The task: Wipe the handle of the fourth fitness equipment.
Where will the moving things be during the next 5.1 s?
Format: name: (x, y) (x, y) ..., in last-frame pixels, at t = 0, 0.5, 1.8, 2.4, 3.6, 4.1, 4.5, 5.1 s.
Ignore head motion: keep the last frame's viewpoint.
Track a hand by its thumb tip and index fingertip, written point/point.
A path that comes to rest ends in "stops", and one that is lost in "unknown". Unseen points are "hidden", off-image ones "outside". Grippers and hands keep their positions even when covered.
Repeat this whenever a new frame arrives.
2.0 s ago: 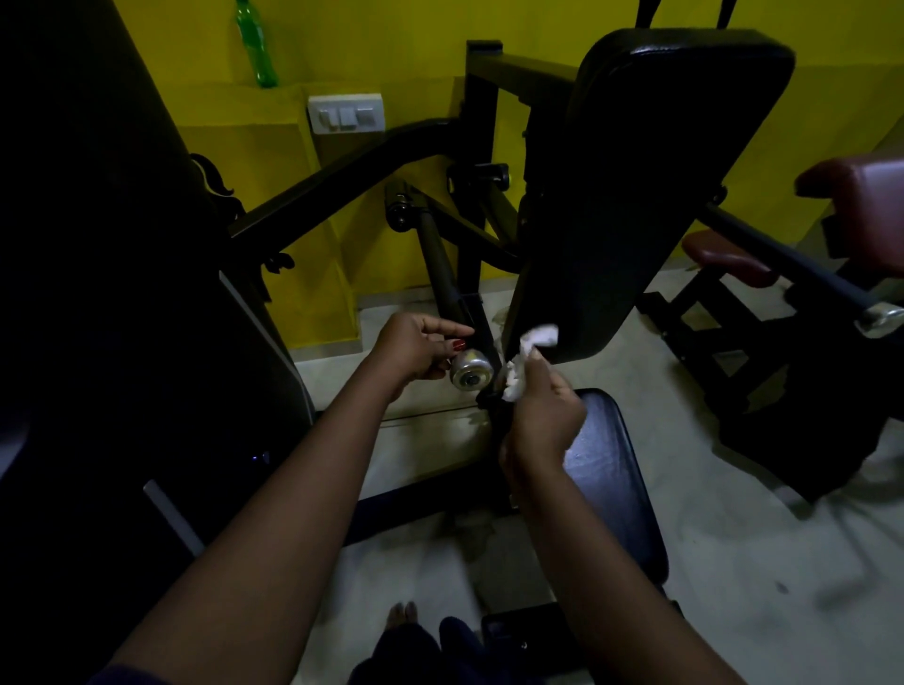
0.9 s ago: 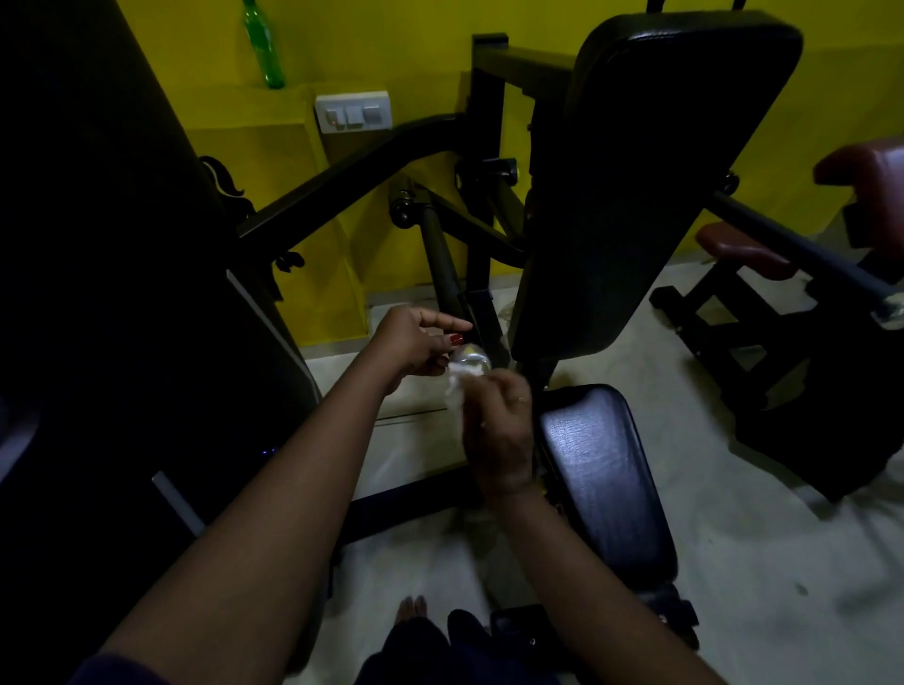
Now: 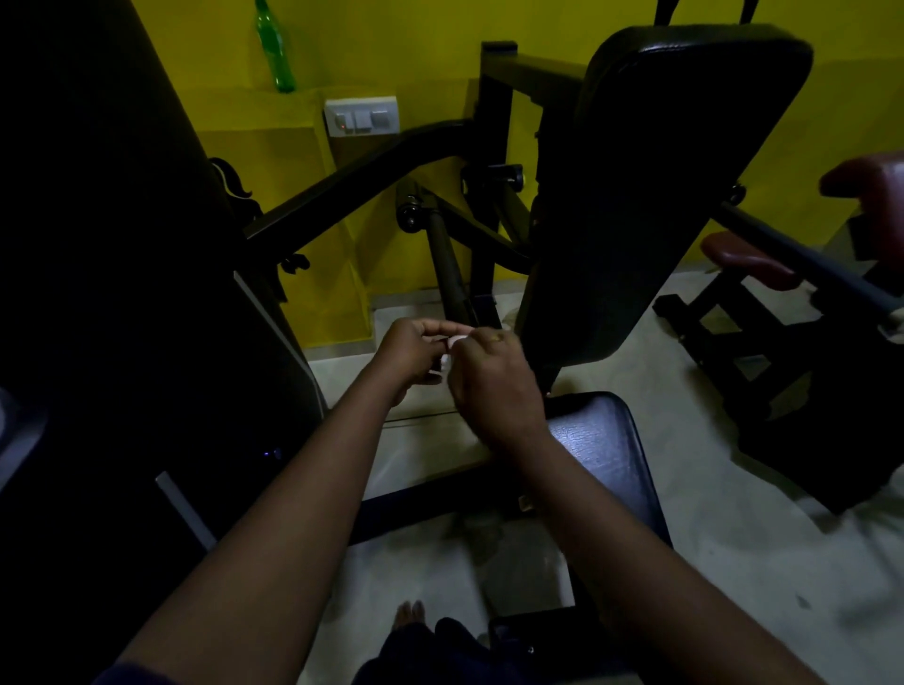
white cleaning wipe: (451, 352) (458, 379) (437, 331) (466, 301) (485, 319) (465, 335) (459, 296) (452, 290)
left hand: (453, 343)/(472, 335) (451, 338)/(473, 332) (429, 328)/(435, 311) (461, 305)/(445, 275) (461, 311)/(445, 276) (453, 305)/(446, 277) (398, 303)/(423, 277) (424, 272)/(453, 255)
right hand: (458, 358)/(457, 349) (469, 383)/(452, 372) (457, 317)/(448, 313) (470, 306)/(469, 288) (486, 316)/(478, 318) (466, 333)/(460, 332) (456, 307)/(439, 300) (438, 345)/(450, 341)

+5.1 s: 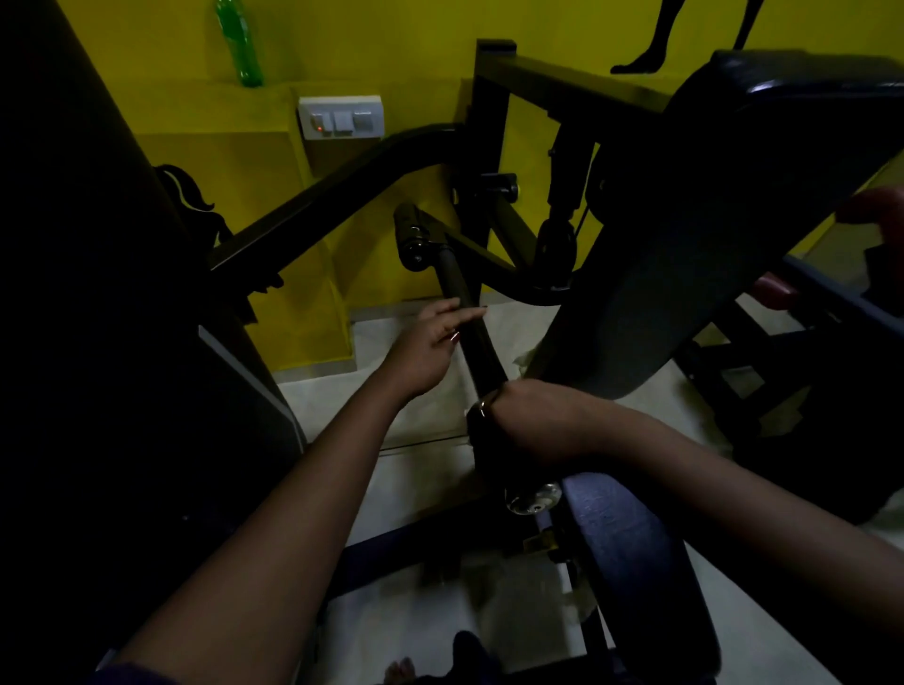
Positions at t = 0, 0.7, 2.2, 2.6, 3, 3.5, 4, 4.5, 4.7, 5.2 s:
white cleaning wipe: (490, 370) (478, 361) (453, 407) (461, 369) (499, 355) (494, 396) (508, 434) stops
left hand: (446, 337)/(481, 315) (466, 332)/(481, 307) (537, 499)/(526, 454) (535, 495)/(527, 455) (541, 497)/(534, 453) (549, 506)/(530, 470) (548, 505)/(524, 471) (543, 505)/(527, 474) (541, 505)/(520, 476) (541, 486)/(516, 469)
right hand: (480, 450)/(490, 437) (489, 387)/(476, 381) (479, 424)/(459, 418) (479, 387)/(466, 375) (497, 360)/(497, 363) (500, 386)/(492, 383) (525, 428)/(509, 429) (462, 410)/(461, 414) (478, 449)/(480, 464) (529, 416)/(504, 416)

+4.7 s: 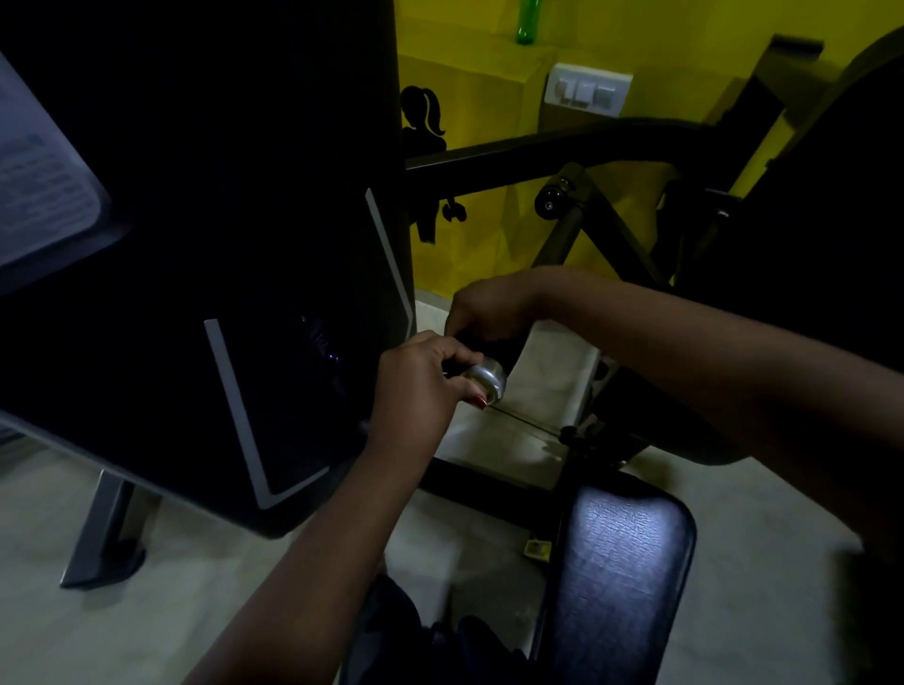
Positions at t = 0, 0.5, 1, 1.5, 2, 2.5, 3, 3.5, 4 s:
white cleaning wipe: (493, 334) (491, 334) (520, 326) (508, 303) (517, 314) (533, 308) (563, 268) (504, 299) (521, 286)
left hand: (483, 396)/(479, 362) (489, 378)/(480, 357) (513, 318)/(511, 317) (475, 258)/(484, 259) (489, 261)/(501, 267) (515, 290)/(517, 292) (487, 295)/(487, 272) (487, 346)/(483, 325) (490, 346)/(489, 333)
right hand: (475, 343)/(471, 359) (520, 327)/(498, 314) (537, 335)/(543, 338) (532, 331)/(534, 314) (540, 300)/(519, 308) (566, 308)/(542, 305) (559, 296)/(558, 284) (546, 313)/(513, 286) (537, 319)/(523, 281)

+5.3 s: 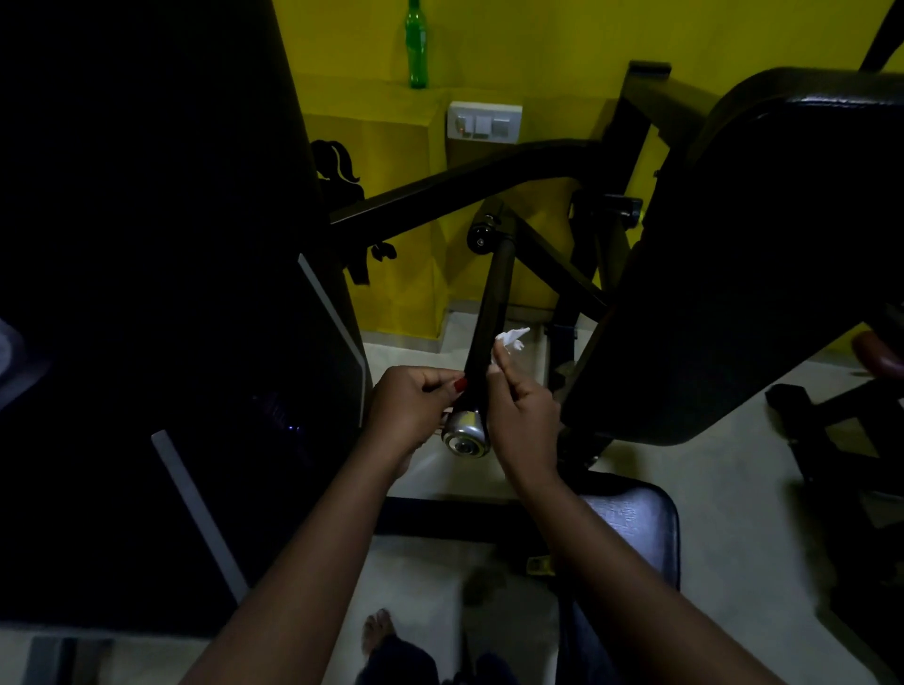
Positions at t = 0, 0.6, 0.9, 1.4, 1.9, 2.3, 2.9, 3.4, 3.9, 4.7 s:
white cleaning wipe: (511, 339) (501, 248) (484, 275) (499, 288) (489, 283) (506, 282) (484, 293) (475, 306) (493, 342) (500, 257)
left hand: (460, 379)/(467, 372) (485, 331)/(481, 315) (488, 333)/(487, 317) (511, 343)/(504, 315) (501, 343)/(494, 312) (501, 334)/(486, 313) (462, 337)/(470, 317) (452, 353)/(430, 287) (463, 346)/(432, 290) (484, 328)/(484, 319)
right hand: (494, 364)/(497, 336) (493, 278)/(489, 273) (492, 284)/(489, 266) (509, 307)/(508, 294) (492, 302)/(479, 286) (494, 286)/(478, 276) (526, 322)/(486, 288) (479, 300)/(473, 307) (487, 333)/(457, 342) (516, 286)/(493, 256)

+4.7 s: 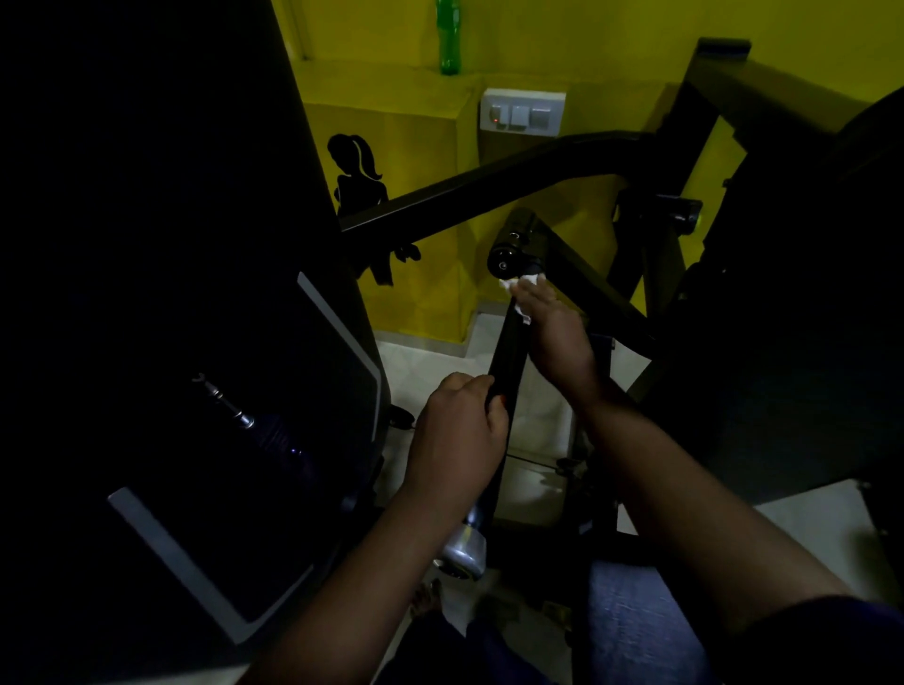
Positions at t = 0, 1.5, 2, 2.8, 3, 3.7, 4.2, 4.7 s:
white cleaning wipe: (523, 290) (509, 297) (526, 280) hidden hidden (541, 294) (500, 315) (539, 292)
left hand: (493, 394)/(495, 378) (505, 377)/(498, 332) (504, 375)/(497, 330) (503, 367)/(497, 355) stops
right hand: (541, 326)/(514, 287) (524, 310)/(503, 300) (523, 291)/(536, 271) (480, 321)/(511, 332) (498, 317)/(486, 326) (528, 309)/(507, 299) (504, 322)/(494, 310) (541, 304)/(538, 292)

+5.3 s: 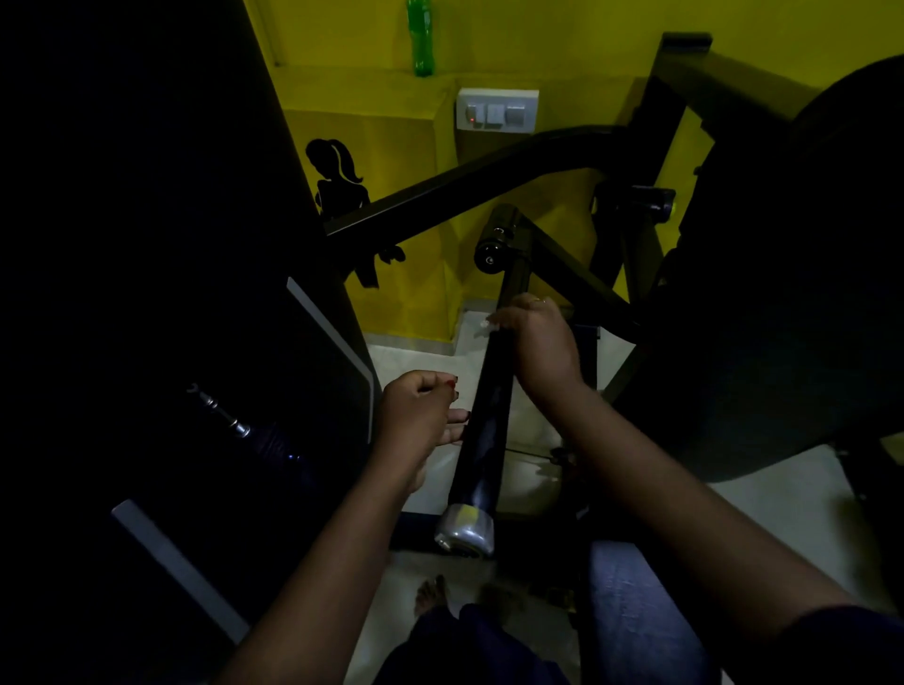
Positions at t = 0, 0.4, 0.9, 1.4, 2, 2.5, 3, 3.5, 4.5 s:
white cleaning wipe: (507, 348) (488, 406) (472, 373) (470, 424) (492, 469) (648, 618) outside outside outside
left hand: (444, 386)/(455, 381) (466, 400)/(474, 394) (481, 413)/(473, 392) (445, 430)/(462, 430) (471, 469)/(475, 447) outside/(654, 619) outside outside outside
right hand: (504, 342)/(489, 326) (515, 402)/(495, 388) (460, 378)/(457, 379) (493, 461)/(474, 437) (505, 502)/(492, 478) (641, 646)/(641, 620) outside outside outside

